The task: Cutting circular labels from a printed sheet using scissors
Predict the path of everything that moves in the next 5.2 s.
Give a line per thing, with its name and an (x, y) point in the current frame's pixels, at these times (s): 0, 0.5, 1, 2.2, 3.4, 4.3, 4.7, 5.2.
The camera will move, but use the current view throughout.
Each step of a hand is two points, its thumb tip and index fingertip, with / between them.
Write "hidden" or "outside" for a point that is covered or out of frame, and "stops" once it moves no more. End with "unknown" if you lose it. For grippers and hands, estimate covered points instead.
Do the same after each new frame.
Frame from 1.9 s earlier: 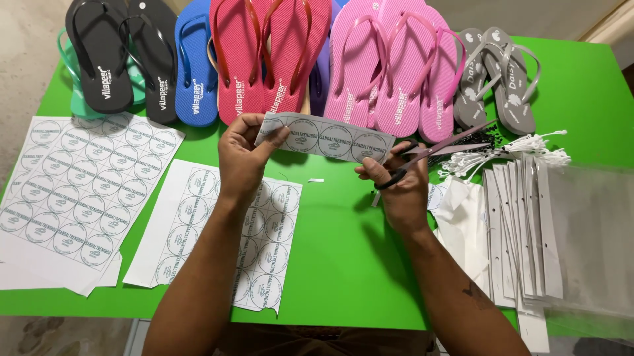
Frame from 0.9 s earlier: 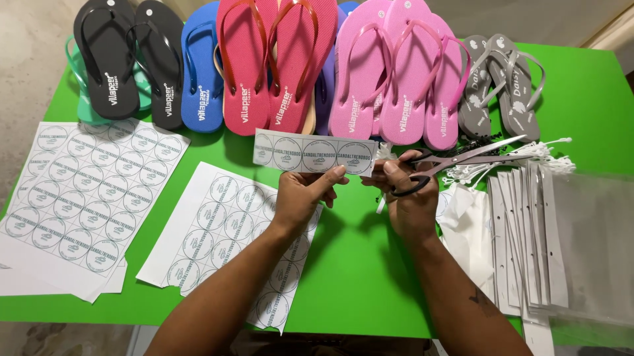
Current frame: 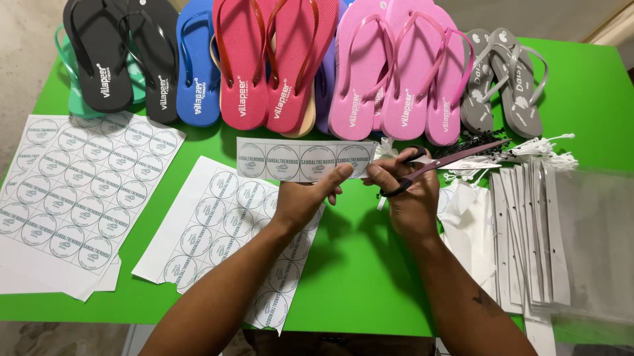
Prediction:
black-handled scissors: (431, 165) (386, 158) (344, 186) stops
strip of printed circular labels: (306, 160) (266, 147) (274, 148) (278, 153) stops
left hand: (351, 166)/(343, 183) (309, 143)/(308, 151) (312, 147)/(307, 136) (321, 149)/(317, 139) (318, 149)/(310, 136) (320, 151)/(314, 141) stops
right hand: (372, 166)/(399, 158) (370, 182)/(349, 184) (334, 214)/(345, 231) (336, 212)/(345, 231) (330, 209)/(343, 230) stops

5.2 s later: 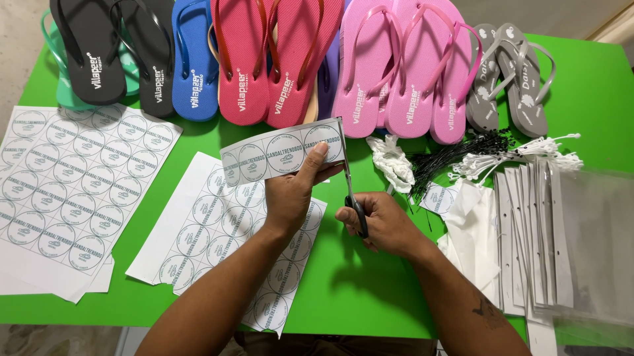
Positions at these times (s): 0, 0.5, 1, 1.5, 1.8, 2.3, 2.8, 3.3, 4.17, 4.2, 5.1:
black-handled scissors: (349, 183) (353, 182) (354, 182) (431, 163) (433, 163) (431, 161) (432, 158) (440, 163) (355, 184) (351, 185) (345, 188)
strip of printed circular labels: (283, 152) (289, 155) (290, 156) (294, 155) (320, 153) (270, 140) (280, 142) (315, 147) (256, 128) (256, 128) (294, 147)
left hand: (324, 151)/(320, 141) (330, 155)/(325, 143) (330, 155)/(325, 143) (351, 156)/(342, 165) (342, 153)/(335, 163) (295, 137)/(305, 147) (305, 144)/(311, 148) (336, 154)/(336, 161) (282, 127)/(276, 122) (281, 128)/(276, 122) (322, 148)/(316, 137)
right hand: (336, 207)/(349, 228) (339, 202)/(350, 225) (339, 205)/(350, 225) (368, 172)/(390, 160) (374, 167)/(400, 159) (383, 166)/(375, 163) (381, 173)/(379, 156) (378, 162)/(400, 155) (345, 214)/(342, 231) (346, 215)/(342, 233) (335, 218)/(346, 236)

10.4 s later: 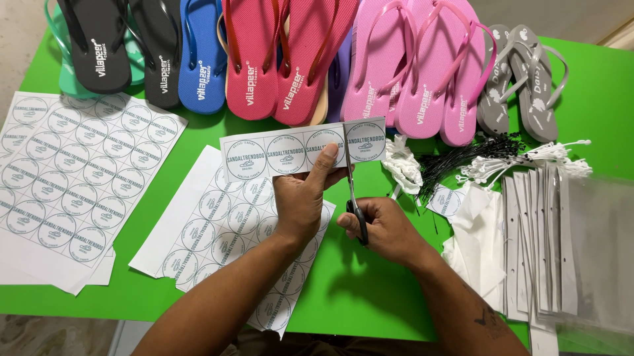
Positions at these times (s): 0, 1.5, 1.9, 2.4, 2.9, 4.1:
black-handled scissors: (352, 185) (441, 160) (438, 158) (438, 157) (406, 156) (390, 163)
strip of printed circular labels: (290, 151) (267, 170) stops
single square label with round logo: hidden (364, 170) (364, 170) (364, 170) (372, 168) (343, 144)
left hand: (338, 152)/(328, 141) (361, 188)/(352, 180) (362, 190)/(344, 160) (360, 190)/(343, 161) (360, 172)/(340, 140) (346, 149)/(343, 156)
right hand: (338, 215)/(351, 234) (416, 158)/(393, 171) (408, 156)/(388, 172) (409, 155)/(392, 169) (378, 170)/(407, 174) (375, 178)/(366, 198)

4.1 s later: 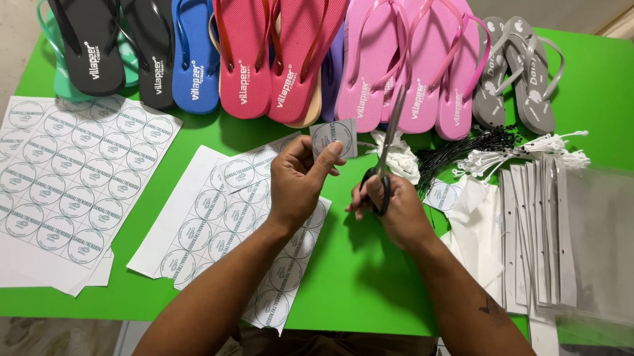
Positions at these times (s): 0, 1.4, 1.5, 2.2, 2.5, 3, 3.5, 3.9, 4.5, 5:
black-handled scissors: (384, 158) (349, 184) (349, 184) (349, 183) (347, 182) stops
single square label with round logo: (334, 139) (316, 136) (317, 136) (317, 135) (316, 135) (316, 134) (314, 134) (309, 138) stops
left hand: (339, 145)/(336, 152) (323, 138)/(320, 148) (324, 139)/(321, 148) (323, 138)/(321, 147) (325, 137)/(322, 145) (323, 136)/(319, 145) (322, 138)/(318, 147) (316, 131)/(316, 138) (320, 136)/(319, 144) (318, 135)/(317, 143)
right hand: (370, 174)/(361, 194) (343, 209)/(350, 231) (343, 208)/(350, 231) (342, 208)/(350, 229) (340, 209)/(349, 230) stops

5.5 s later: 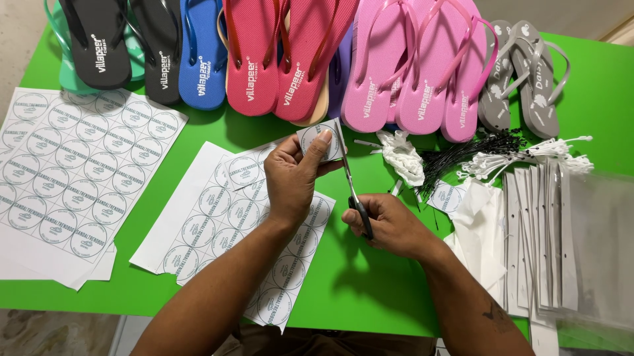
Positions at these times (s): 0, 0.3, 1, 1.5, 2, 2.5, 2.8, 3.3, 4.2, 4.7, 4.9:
black-handled scissors: (350, 180) (352, 179) (352, 177) (441, 162) (458, 164) (425, 161) (433, 160) (447, 161) stops
single square label with round logo: (320, 141) (324, 145) (325, 144) (355, 145) (383, 152) (341, 131) (341, 132) (351, 138) (370, 157) (355, 159) (346, 162)
left hand: (324, 136)/(323, 143) (332, 138)/(329, 145) (335, 135)/(333, 141) (341, 145)/(354, 144) (368, 162)/(366, 145) (330, 134)/(329, 137) (328, 134)/(328, 138) (339, 140)/(335, 144) (329, 135)/(338, 145) (347, 153)/(339, 159) (335, 155)/(328, 161)
right hand: (343, 210)/(354, 229) (344, 208)/(354, 226) (342, 207)/(354, 227) (376, 168)/(391, 160) (397, 160)/(423, 154) (384, 166)/(375, 164) (390, 161)/(380, 155) (399, 153)/(399, 151) (386, 165)/(412, 156) (394, 155)/(418, 153) (393, 155)/(418, 154)

